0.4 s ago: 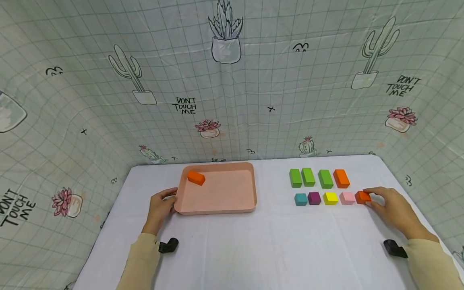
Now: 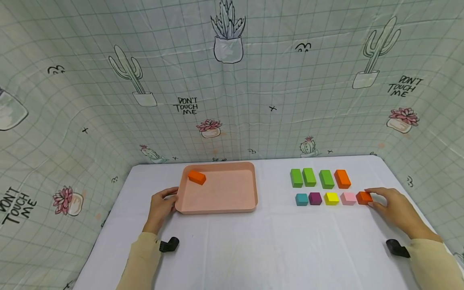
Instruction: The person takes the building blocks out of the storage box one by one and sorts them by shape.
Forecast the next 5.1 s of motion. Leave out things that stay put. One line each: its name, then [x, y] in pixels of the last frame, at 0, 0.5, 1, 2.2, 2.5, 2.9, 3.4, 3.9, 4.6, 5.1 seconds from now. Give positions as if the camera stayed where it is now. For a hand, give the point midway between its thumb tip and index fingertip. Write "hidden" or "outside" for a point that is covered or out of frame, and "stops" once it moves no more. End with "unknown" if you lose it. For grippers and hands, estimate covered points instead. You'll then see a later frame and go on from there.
right hand: [366, 197] [339, 185] [300, 182] [238, 178] [228, 177] [218, 175] [209, 175] [204, 176] [199, 176] [200, 175]

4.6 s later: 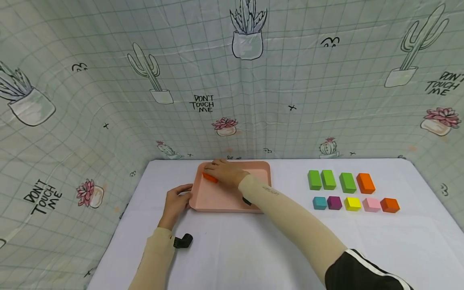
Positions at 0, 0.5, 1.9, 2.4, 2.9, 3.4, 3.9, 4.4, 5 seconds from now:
orange rectangular block: [210, 177] [211, 176] [222, 185] [235, 180] [257, 174] [288, 172] [334, 171] [362, 174] [385, 177]
right hand: [213, 173] [215, 173] [225, 181] [238, 175] [259, 173] [291, 173] [335, 172] [362, 176] [384, 179]

